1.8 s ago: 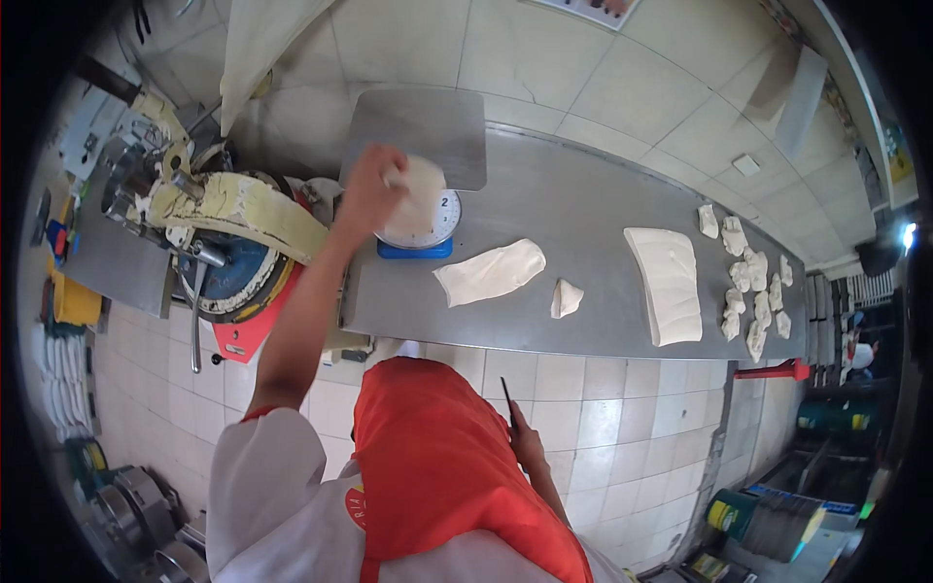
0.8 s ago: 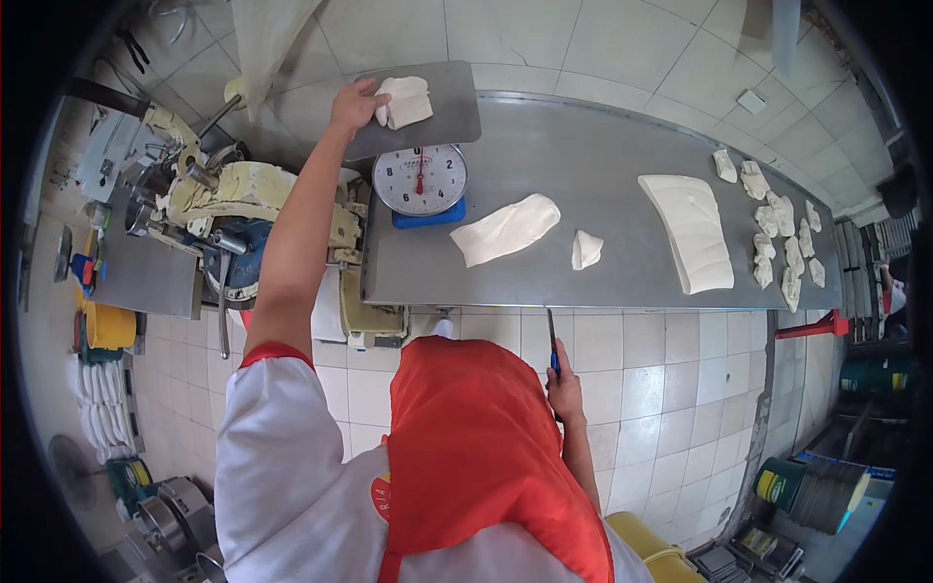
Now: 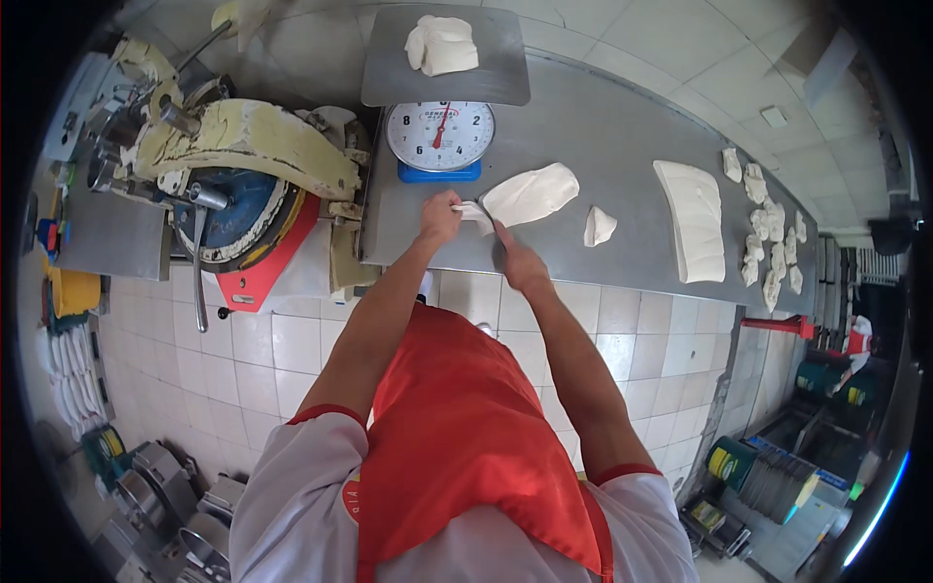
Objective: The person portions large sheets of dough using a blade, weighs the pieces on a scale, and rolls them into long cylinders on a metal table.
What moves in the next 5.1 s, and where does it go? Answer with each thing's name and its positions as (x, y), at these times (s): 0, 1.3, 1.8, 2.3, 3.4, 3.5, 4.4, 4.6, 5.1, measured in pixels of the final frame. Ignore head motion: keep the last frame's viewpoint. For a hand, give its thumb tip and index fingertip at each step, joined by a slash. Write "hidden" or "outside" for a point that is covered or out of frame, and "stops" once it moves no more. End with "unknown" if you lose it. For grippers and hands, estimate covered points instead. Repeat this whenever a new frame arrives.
blue-handled knife: (493, 227) (564, 336) (550, 323) (572, 337) (724, 284) (721, 284) (786, 224) (735, 194) (620, 180)
small squarish dough piece: (442, 45) (442, 45) (474, 55) (779, 170) (737, 202) stops
small dough scrap: (472, 216) (404, 44) hidden hidden hidden hidden hidden hidden hidden
large folded dough sheet: (694, 219) (694, 219) (694, 219) (694, 219) (701, 221) (697, 220) (770, 185) (672, 182) (572, 186)
left hand: (459, 216)/(458, 208) (418, 4)/outside (445, 50)/(454, 32) (790, 176)/(803, 147) (679, 194)/(678, 163) (676, 195)/(671, 172) (714, 210)/(709, 186) (562, 187)/(538, 159) (537, 203)/(526, 183)
right hand: (509, 261)/(499, 226) (548, 351)/(563, 323) (524, 337)/(538, 308) (536, 351)/(558, 331) (697, 289)/(699, 288) (696, 281)/(698, 282) (753, 258)/(749, 245) (696, 221)/(695, 210) (588, 206)/(591, 199)

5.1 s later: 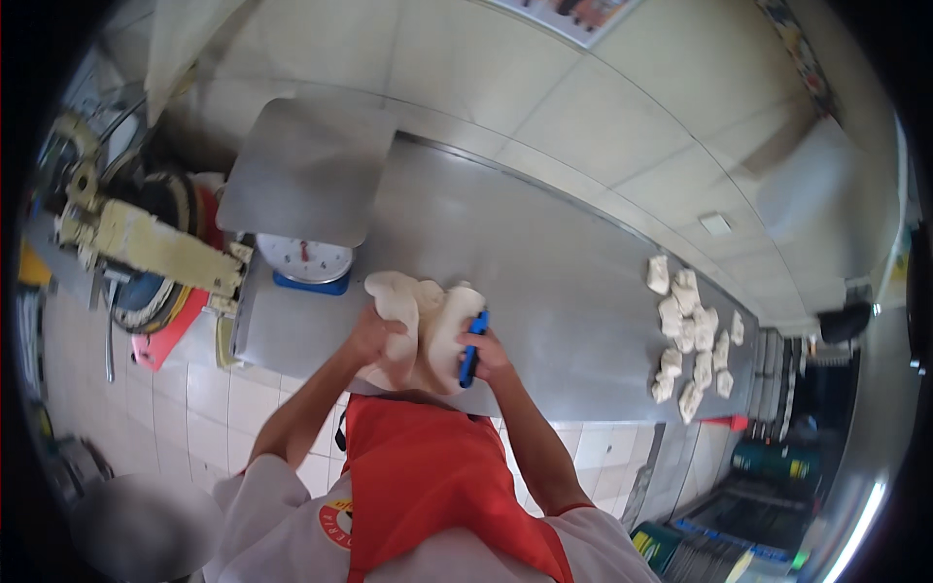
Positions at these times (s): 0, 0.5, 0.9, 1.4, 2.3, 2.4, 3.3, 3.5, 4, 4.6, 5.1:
blue-handled knife: (477, 332) (443, 316) (442, 343) (451, 362) hidden hidden hidden hidden hidden hidden hidden
large folded dough sheet: (423, 332) (380, 333) (399, 338) (449, 358) stops
pale dough portion: (723, 382) (723, 382) (723, 382) (723, 382) (719, 394) (712, 392) (725, 388) (751, 399) (714, 404) (698, 405) (706, 402)
left hand: (403, 331)/(402, 305) (326, 318)/(300, 287) (399, 339)/(384, 304) (550, 371)/(565, 344) (725, 394)/(731, 396) (719, 392)/(725, 395) (734, 392)/(735, 389) (761, 404)/(763, 393) (714, 412)/(713, 399) (705, 400)/(699, 396) (713, 407)/(711, 400)
right hand: (460, 339)/(467, 330) (423, 331)/(437, 309) (425, 340)/(451, 316) (570, 473)/(572, 469) (654, 500)/(652, 500) (666, 499)/(665, 500) (729, 421)/(728, 413) (745, 416)/(744, 398) (725, 412)/(727, 399) (732, 409)/(730, 405) (711, 406)/(712, 393)

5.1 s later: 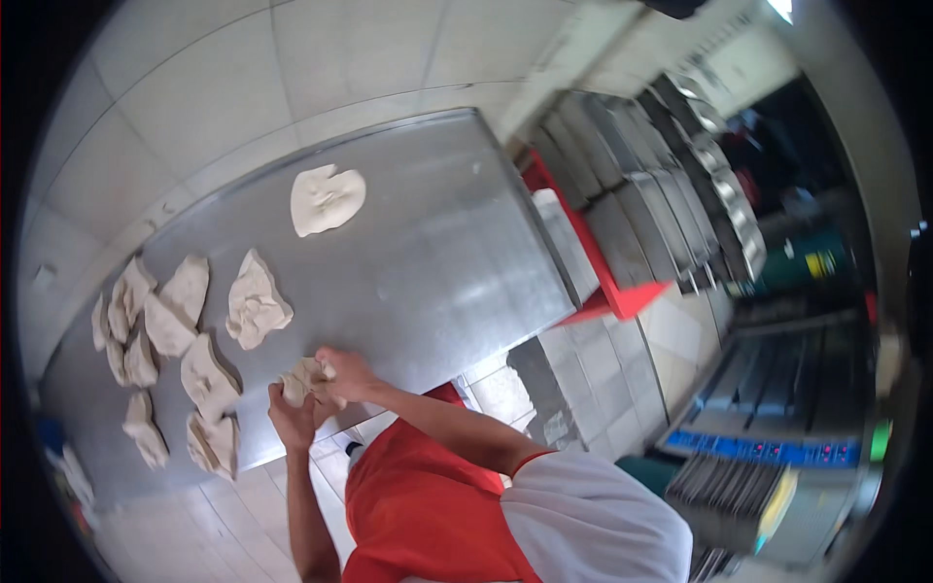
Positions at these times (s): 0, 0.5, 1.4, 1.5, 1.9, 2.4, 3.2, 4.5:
pale dough portion: (309, 383) (295, 407) (300, 399) (301, 397) (290, 405) (294, 399) (302, 387) (299, 380)
left hand: (308, 395)/(285, 386) (309, 429)/(274, 388) (332, 438)/(301, 370) (332, 437)/(302, 370) (329, 439)/(306, 379) (293, 376)/(287, 356) (301, 375)/(288, 360) (305, 372)/(288, 348)
right hand: (332, 383)/(321, 353) (326, 427)/(316, 389) (326, 436)/(306, 377) unknown

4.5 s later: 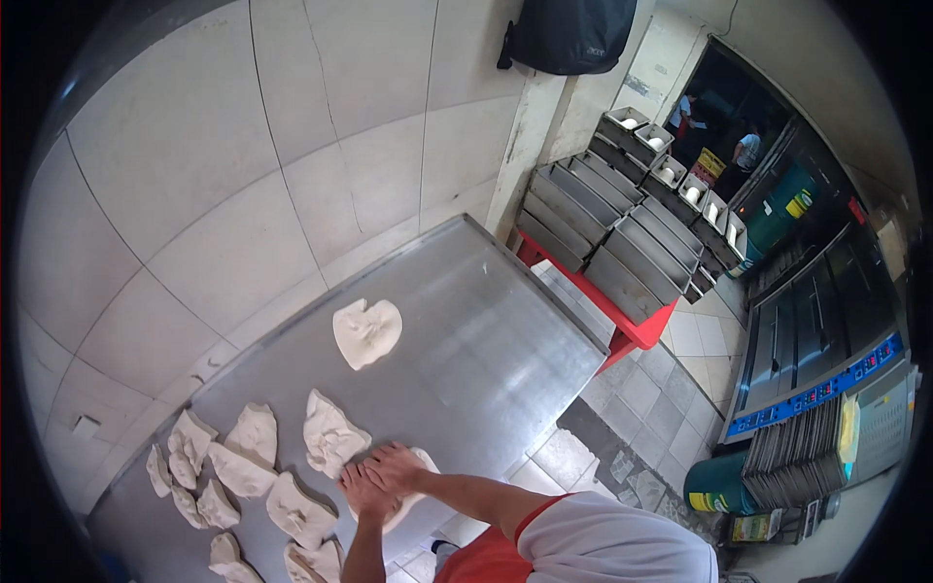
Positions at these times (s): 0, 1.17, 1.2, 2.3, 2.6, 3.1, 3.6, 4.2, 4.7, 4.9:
pale dough portion: (394, 485) (398, 488) (399, 487) (397, 493) (399, 490) (399, 490) (404, 495) (404, 499) (390, 498) (396, 511)
left hand: (387, 482)/(365, 466) (399, 503)/(380, 492) (400, 503)/(381, 492) (406, 501)/(377, 484) (407, 510)/(384, 490) (409, 507)/(379, 489) (408, 512)/(380, 496) (406, 510)/(381, 497) (372, 524)/(361, 499) (387, 532)/(368, 515)
right hand: (369, 474)/(372, 469) (387, 492)/(392, 483) (388, 493)/(393, 483) (410, 499)/(394, 474) (416, 500)/(400, 472) (414, 504)/(399, 476) (417, 509)/(402, 477) (415, 515)/(406, 483) (417, 502)/(391, 488) (415, 515)/(393, 499)

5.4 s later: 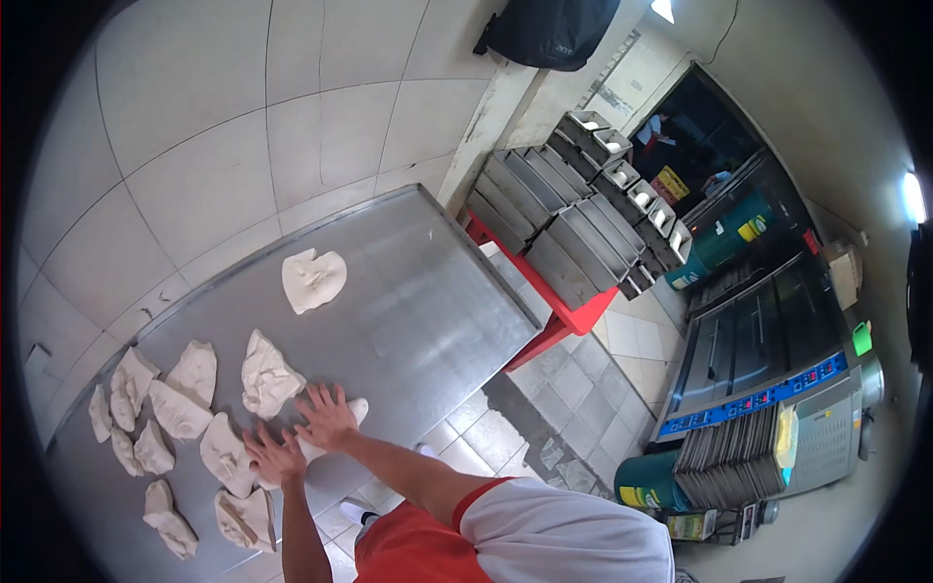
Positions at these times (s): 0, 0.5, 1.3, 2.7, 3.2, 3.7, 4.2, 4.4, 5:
pale dough portion: (311, 445) (344, 474) (339, 467) (490, 336) stops
rounded notched dough portion: (313, 280) (313, 280) (313, 280) (315, 273) (333, 283) (280, 434) (320, 450) (325, 441) (340, 449)
left hand: (285, 431)/(259, 424) (347, 481)/(324, 462) (308, 500)/(283, 499) (330, 303)/(295, 283) (331, 301)/(313, 292) (245, 434)/(219, 426) (350, 482)/(313, 444) (354, 478)/(326, 444) (312, 415)/(298, 405)
right hand: (301, 429)/(302, 402) (359, 491)/(341, 470) (386, 443)/(394, 419) (453, 311)/(451, 292) (347, 311)/(332, 323) (306, 445)/(277, 406) (360, 468)/(338, 433) (359, 476)/(334, 441) (304, 412)/(304, 402)

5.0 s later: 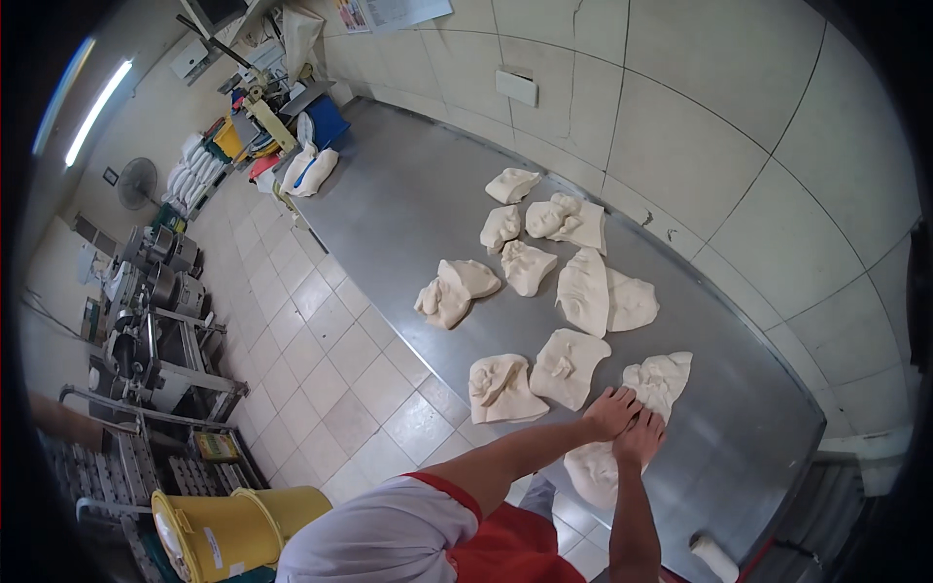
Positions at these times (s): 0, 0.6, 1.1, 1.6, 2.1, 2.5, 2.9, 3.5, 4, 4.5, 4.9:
rounded notched dough portion: (605, 463) (603, 468) (605, 468) (605, 467) (604, 465) (601, 470) (595, 474) (599, 482) (604, 464) (586, 488) (587, 480)
left hand: (629, 427)/(635, 410) (625, 442)/(634, 428) (618, 448)/(623, 440) (609, 445)/(617, 436) (595, 457)/(605, 437) (592, 473)/(606, 442) (581, 483)/(589, 455) (580, 490)/(593, 466) (592, 476)/(607, 445) (574, 483)/(594, 468) (585, 535)/(605, 503)
right hand: (632, 419)/(640, 416) (625, 432)/(640, 428) (610, 444)/(625, 439) (607, 452)/(614, 448) (603, 453)/(620, 446) (595, 476)/(618, 461) (583, 489)/(610, 471) (584, 493)/(615, 478) (592, 480)/(625, 462) (588, 501)/(607, 479) (583, 499)/(604, 483)

